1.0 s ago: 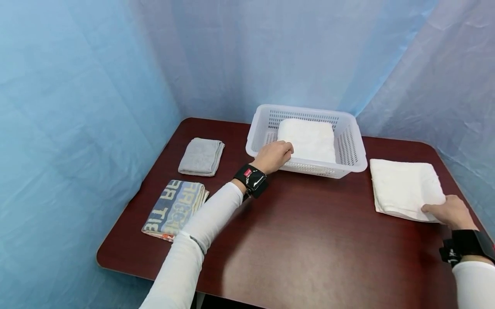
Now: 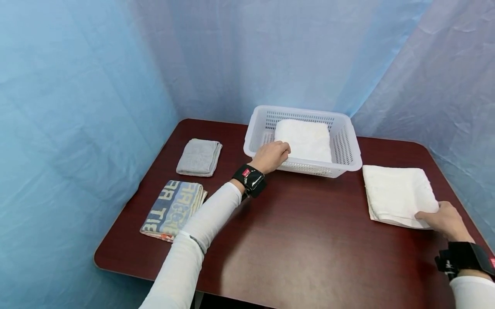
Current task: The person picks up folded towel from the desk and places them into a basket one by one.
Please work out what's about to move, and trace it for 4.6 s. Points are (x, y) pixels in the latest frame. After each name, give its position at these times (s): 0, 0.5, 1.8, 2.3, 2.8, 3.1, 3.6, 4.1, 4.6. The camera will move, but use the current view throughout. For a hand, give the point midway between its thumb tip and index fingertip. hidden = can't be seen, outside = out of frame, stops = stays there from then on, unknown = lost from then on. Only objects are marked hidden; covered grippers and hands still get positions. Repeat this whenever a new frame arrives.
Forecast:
white folded towel: (400, 197) (399, 198) (396, 201) (394, 204) (391, 205) (389, 206) (382, 208) (371, 209) (363, 209)
right hand: (430, 210) (430, 212) (426, 215) (425, 217) (425, 219) (421, 219) (414, 218) (403, 217) (394, 217)

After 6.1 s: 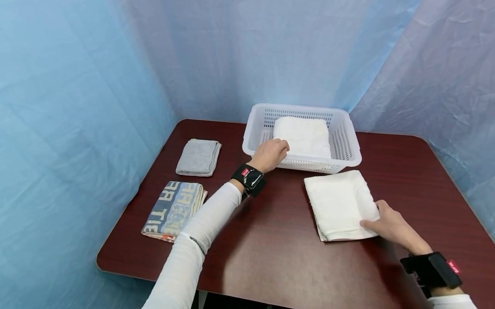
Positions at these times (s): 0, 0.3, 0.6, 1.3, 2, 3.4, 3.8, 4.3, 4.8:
white folded towel: (341, 206) (338, 207) (333, 208) (322, 208) (316, 207) (307, 206) (306, 206) (305, 206) (302, 209)
left hand: (288, 150) (289, 150) (288, 150) (286, 155) (283, 177) (285, 201) (288, 203) (293, 203) (295, 206)
right hand: (370, 213) (365, 215) (359, 217) (346, 216) (339, 216) (329, 219) (326, 219) (325, 219) (322, 223)

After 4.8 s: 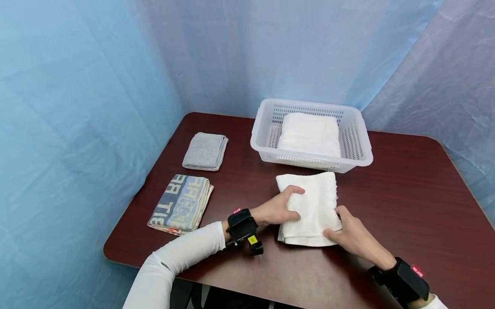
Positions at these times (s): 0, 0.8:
white folded towel: (309, 209) (318, 178)
left hand: (303, 205) (308, 178)
right hand: (329, 223) (340, 198)

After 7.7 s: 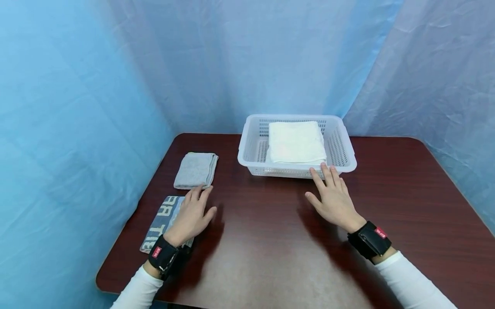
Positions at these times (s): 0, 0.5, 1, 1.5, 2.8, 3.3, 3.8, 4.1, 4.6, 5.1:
blue towel with letter pattern: (169, 224) (169, 224) (169, 224) (176, 225) (182, 229) (191, 231) (196, 232) (198, 233) (200, 233) (203, 233)
left hand: (214, 197) (192, 204) (178, 213) (168, 217) (173, 218) (182, 218) (188, 219) (190, 219) (192, 219) (196, 220)

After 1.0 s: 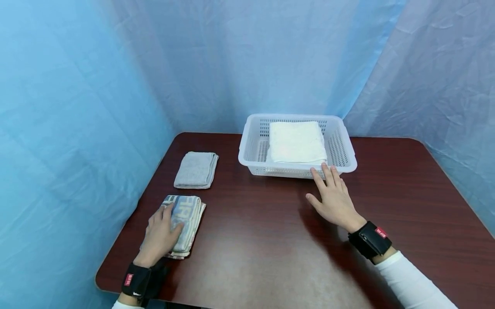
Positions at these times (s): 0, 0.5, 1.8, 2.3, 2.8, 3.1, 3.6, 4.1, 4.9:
blue towel with letter pattern: (176, 225) (177, 224) (183, 228) (192, 230) (197, 232) (199, 232) (201, 233) (204, 232) (210, 234)
left hand: (178, 213) (168, 217) (173, 217) (183, 217) (189, 218) (190, 219) (192, 219) (196, 219) (201, 222)

